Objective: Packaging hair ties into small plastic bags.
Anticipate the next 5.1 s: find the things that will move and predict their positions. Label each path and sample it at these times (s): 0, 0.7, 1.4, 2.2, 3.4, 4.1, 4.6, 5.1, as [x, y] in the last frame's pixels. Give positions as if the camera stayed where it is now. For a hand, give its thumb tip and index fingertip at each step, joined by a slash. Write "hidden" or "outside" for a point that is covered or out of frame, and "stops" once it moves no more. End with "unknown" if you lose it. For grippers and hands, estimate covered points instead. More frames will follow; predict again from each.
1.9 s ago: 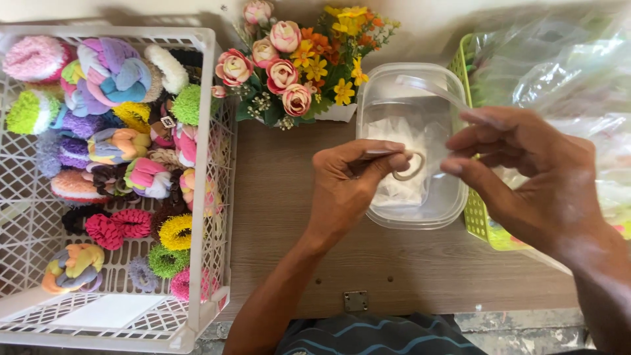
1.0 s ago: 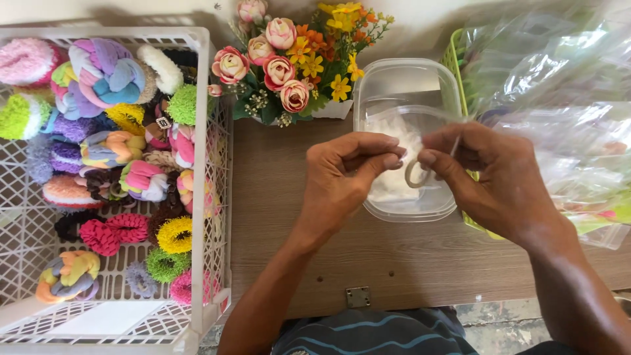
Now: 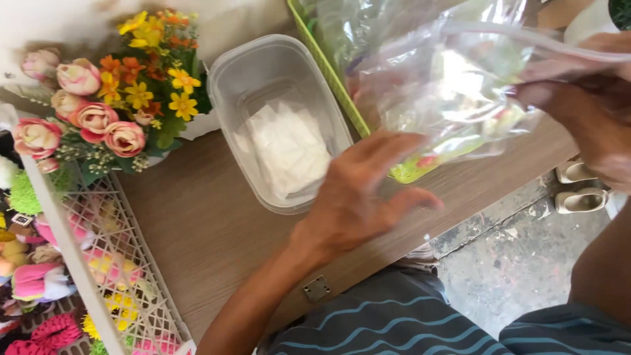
clear plastic bag with beige hair tie: [473, 91] [495, 100] [469, 100] hidden hidden hidden hidden hidden
empty small clear plastic bag: hidden hidden hidden hidden [177, 135] [207, 134] [180, 126] [173, 131]
left hand: [433, 194]/[425, 143] [394, 121]/[403, 103] [408, 149]/[413, 131] [308, 228]/[312, 212] [148, 134]/[107, 107] [162, 147]/[13, 83] [166, 144]/[146, 124] [160, 138]/[152, 127]
right hand: [525, 92]/[521, 86] [466, 137]/[465, 131] [455, 153]/[444, 137] [276, 153]/[278, 129] [197, 130]/[175, 101] [198, 100]/[215, 98] [210, 105]/[185, 62] [191, 90]/[188, 81]

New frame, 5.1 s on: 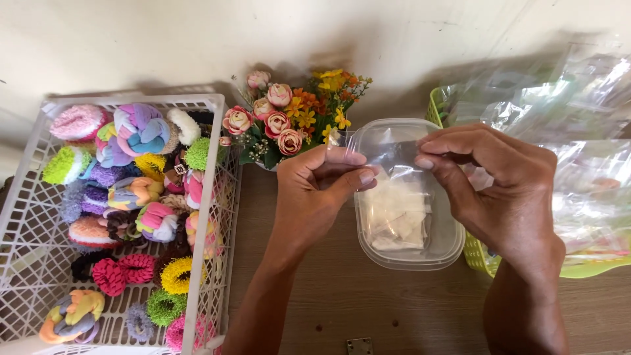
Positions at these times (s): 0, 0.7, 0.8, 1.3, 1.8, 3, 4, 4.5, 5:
empty small clear plastic bag: [386, 172] [387, 158] [389, 159] [389, 151] [373, 155] [409, 187] [421, 209] [393, 225] [412, 223]
left hand: [366, 172]/[364, 162] [364, 167]/[361, 158] [366, 167]/[363, 159] [366, 164]/[362, 156] [362, 158]/[357, 147] [391, 166]/[393, 165] [409, 182]/[429, 159] [387, 193]/[384, 193] [390, 184]/[389, 186]
right hand: [426, 154]/[429, 149] [376, 221]/[374, 197] [376, 223]/[372, 197] [363, 239]/[363, 210] [399, 233]/[399, 221] [426, 154]/[430, 133] [433, 218]/[435, 212] unknown

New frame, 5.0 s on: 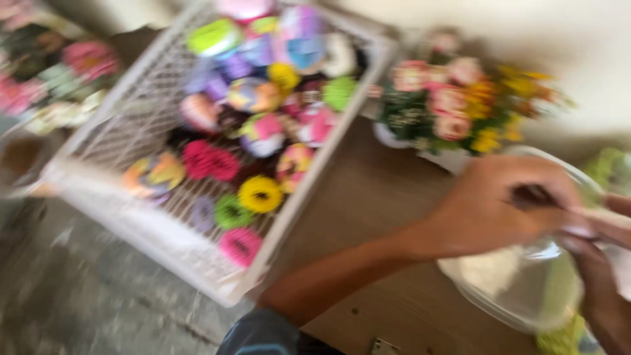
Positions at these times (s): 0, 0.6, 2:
empty small clear plastic bag: [552, 271] [578, 240] [554, 224]
left hand: [573, 223]/[567, 223] [550, 195]/[556, 187] [516, 249]/[556, 202]
right hand: [568, 231]/[578, 226] outside [539, 250]/[506, 237]

